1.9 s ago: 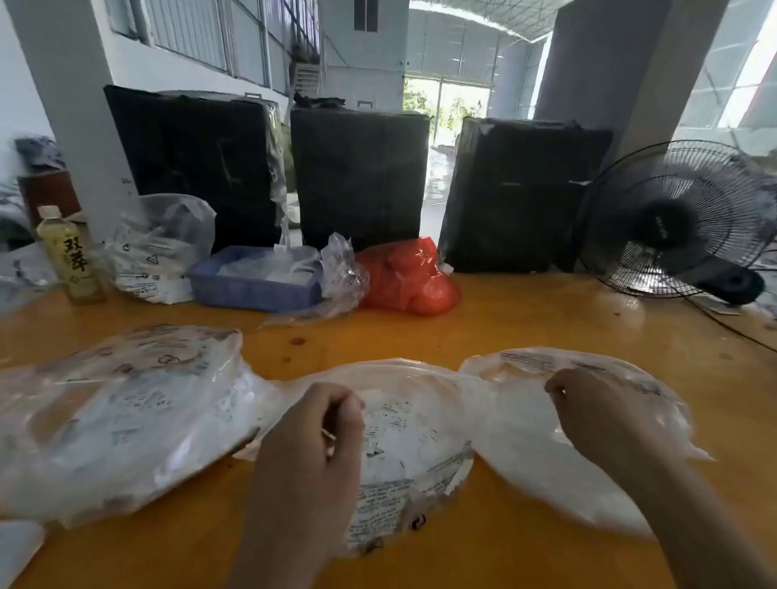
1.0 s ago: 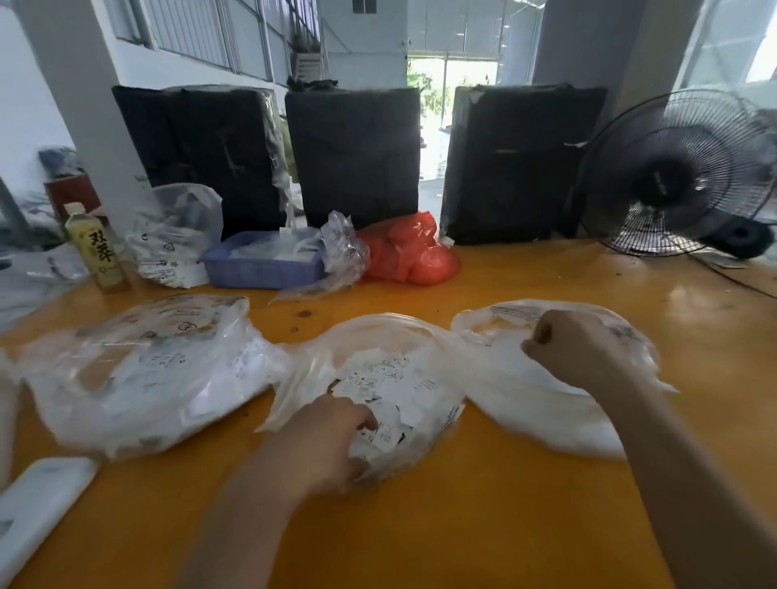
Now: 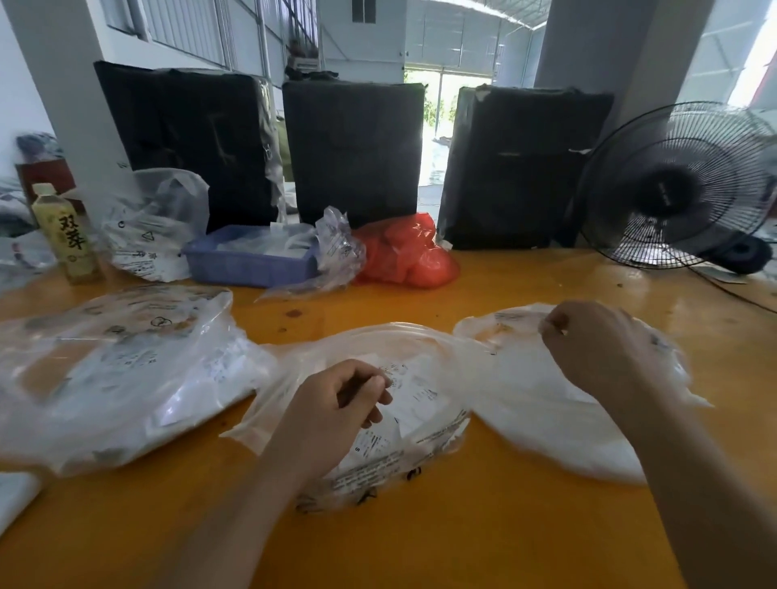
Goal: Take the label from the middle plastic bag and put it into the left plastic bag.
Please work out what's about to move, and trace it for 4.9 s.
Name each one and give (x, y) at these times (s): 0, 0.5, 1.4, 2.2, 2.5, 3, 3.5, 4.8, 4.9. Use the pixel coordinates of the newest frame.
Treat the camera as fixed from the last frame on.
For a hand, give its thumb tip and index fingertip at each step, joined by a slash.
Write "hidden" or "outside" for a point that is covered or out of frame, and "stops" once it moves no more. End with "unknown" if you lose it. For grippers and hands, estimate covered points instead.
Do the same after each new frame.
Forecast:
small clear plastic sleeve: hidden (367, 351) (317, 352) (345, 359) (354, 371) (370, 380) (377, 383) stops
left hand: (376, 376)/(388, 383) (373, 349)/(386, 343) (323, 360)/(315, 354) (331, 356)/(336, 354) (342, 361)/(352, 358) (359, 371)/(370, 372) (369, 382)/(379, 377) (367, 386)/(370, 380) (367, 388)/(374, 382)
right hand: (555, 317)/(553, 335) (393, 335)/(394, 349) (513, 303)/(522, 323) (377, 371)/(374, 376) (400, 377)/(409, 360) (415, 368)/(409, 375) (411, 371)/(411, 372) stops

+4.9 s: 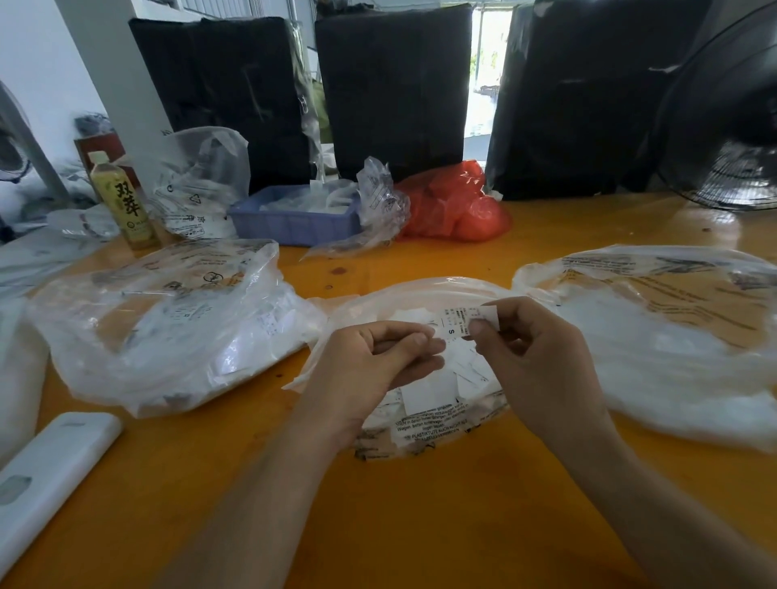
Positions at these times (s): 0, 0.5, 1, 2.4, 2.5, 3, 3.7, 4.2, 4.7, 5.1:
small white printed label: (467, 321) (460, 328) (439, 346) hidden hidden hidden hidden hidden hidden hidden
left hand: (423, 338)/(431, 332) (419, 337)/(431, 331) (427, 335)/(434, 326) (200, 324)/(191, 329) (196, 324)/(187, 319) (437, 349)/(447, 345) (444, 313)/(435, 304) (393, 320)/(395, 316) (394, 312)/(399, 309) (410, 325)/(413, 316)
right hand: (470, 320)/(473, 320) (466, 329)/(468, 322) (459, 337)/(458, 315) (474, 323)/(474, 316) (472, 329)/(469, 326) (647, 317)/(631, 313) (500, 296)/(496, 291) (441, 317)/(437, 332) (418, 333)/(426, 350) (475, 307)/(458, 329)

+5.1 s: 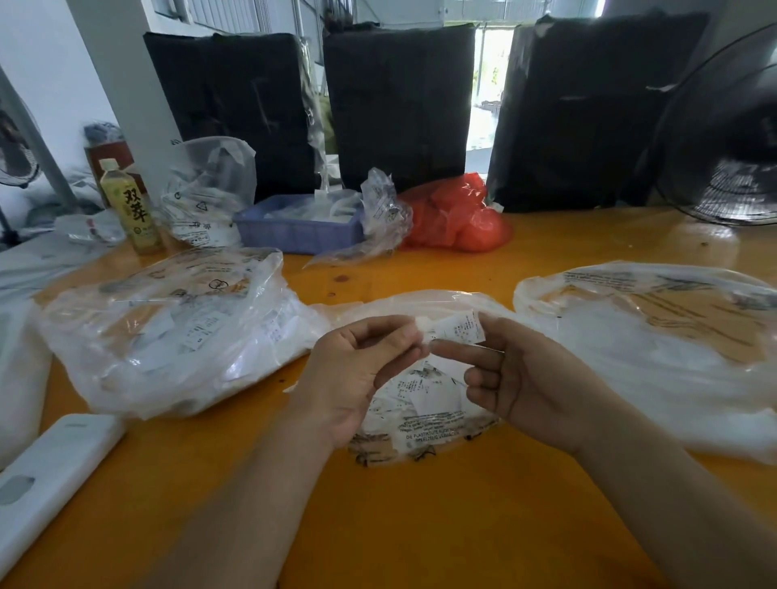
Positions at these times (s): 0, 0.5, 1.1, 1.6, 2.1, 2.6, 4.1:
small white printed label: (453, 328) (460, 331) (487, 307) (473, 315) (456, 335) (454, 341) (372, 298)
left hand: (413, 331)/(416, 322) (409, 323)/(410, 316) (416, 335)/(417, 321) (419, 330)/(424, 325) (426, 334)/(431, 324) (429, 342)/(429, 324) (361, 295)/(377, 270)
right hand: (477, 314)/(460, 336) (463, 345)/(465, 344) (477, 317)/(501, 285) (477, 312)/(475, 317) (469, 332)/(461, 325) (473, 336)/(462, 330) (476, 319)/(470, 312)

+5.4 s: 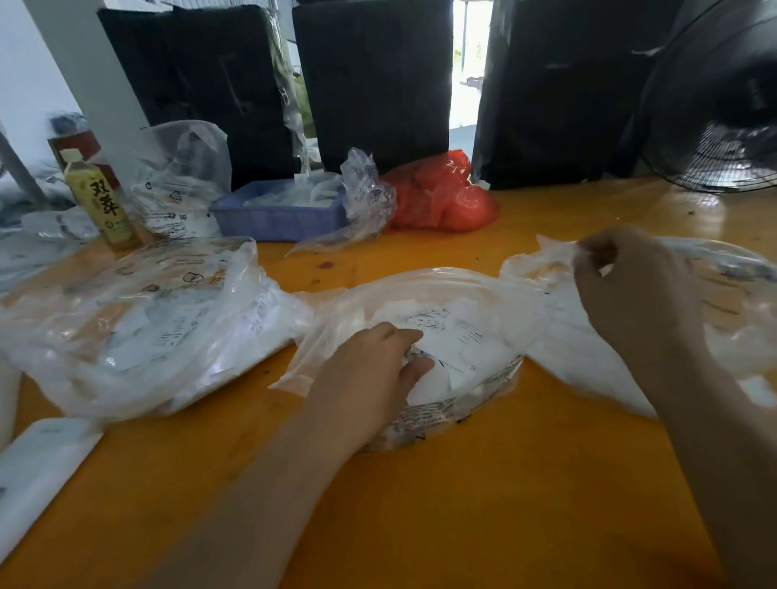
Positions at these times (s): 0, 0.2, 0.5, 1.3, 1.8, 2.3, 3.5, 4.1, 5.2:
small white printed label: hidden hidden hidden hidden (436, 337) (461, 290) (452, 283) (449, 290) (446, 299)
left hand: (430, 352)/(424, 320) (433, 350)/(436, 327) (421, 329)/(429, 328) (392, 312)/(385, 300) (392, 314)/(386, 310) (392, 310)/(396, 302) (423, 325)/(423, 314) (418, 318)/(420, 310) (416, 320)/(420, 318)
right hand: (586, 251)/(586, 237) (544, 243)/(543, 247) (485, 279)/(479, 273) (437, 341)/(439, 341) (427, 332)/(440, 330) (458, 301)/(467, 268) (450, 290)/(449, 308) (453, 296)/(448, 299) (440, 306)/(445, 333)

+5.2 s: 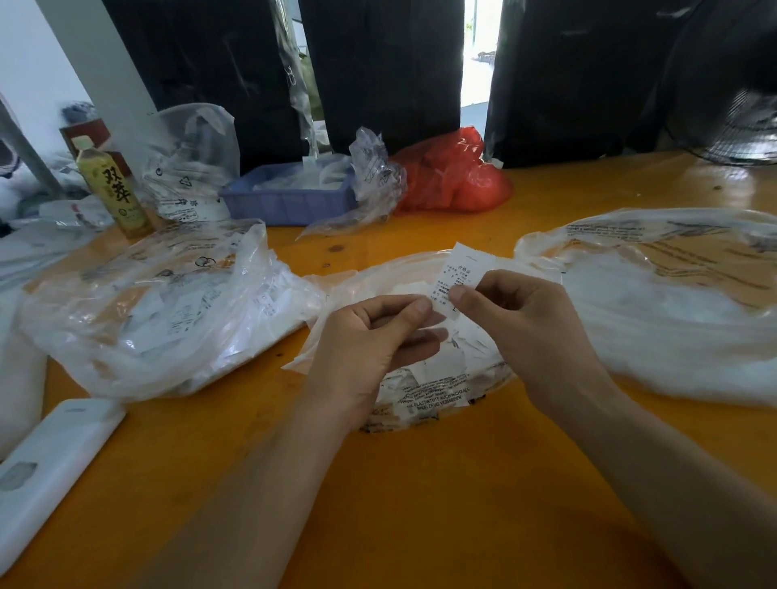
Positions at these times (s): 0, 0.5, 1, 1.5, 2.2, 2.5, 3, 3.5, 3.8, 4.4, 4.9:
small white printed label: (459, 278) (445, 301) (439, 306) hidden hidden hidden hidden hidden hidden hidden hidden
left hand: (428, 299)/(433, 298) (431, 303)/(433, 297) (431, 303)/(427, 283) (153, 307)/(173, 290) (411, 310)/(423, 292) (425, 302)/(430, 301) (426, 284)/(421, 278) (394, 295)/(388, 289) (403, 291)/(405, 285) (401, 290)/(404, 288) (421, 298)/(432, 293)
right hand: (453, 285)/(458, 313) (446, 293)/(448, 293) (456, 295)/(454, 278) (643, 262)/(642, 281) (626, 304)/(623, 310) (641, 245)/(645, 277) (447, 293)/(452, 312) (443, 299)/(437, 291) (431, 321)/(434, 307) (470, 269)/(466, 264) (469, 274)/(465, 268)

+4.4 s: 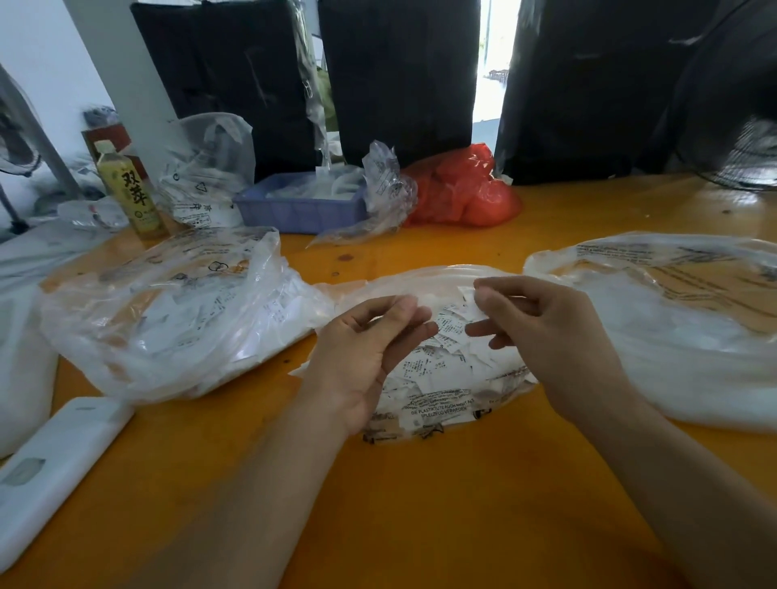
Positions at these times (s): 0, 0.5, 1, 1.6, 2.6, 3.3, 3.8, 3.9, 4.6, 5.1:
small white printed label: (474, 300) (467, 297) (473, 293) (461, 310) (466, 312) (465, 297) stops
left hand: (411, 303)/(414, 301) (431, 311)/(442, 307) (438, 316)/(443, 308) (431, 310)/(433, 307) (428, 315)/(423, 299) (430, 313)/(436, 311) stops
right hand: (481, 284)/(476, 279) (480, 290)/(476, 283) (489, 285)/(483, 278) (479, 299)/(464, 292) (471, 303)/(471, 284) (478, 289)/(485, 281) (480, 289)/(483, 280) (480, 289)/(486, 279) (479, 292)/(480, 285) (481, 293)/(484, 286)

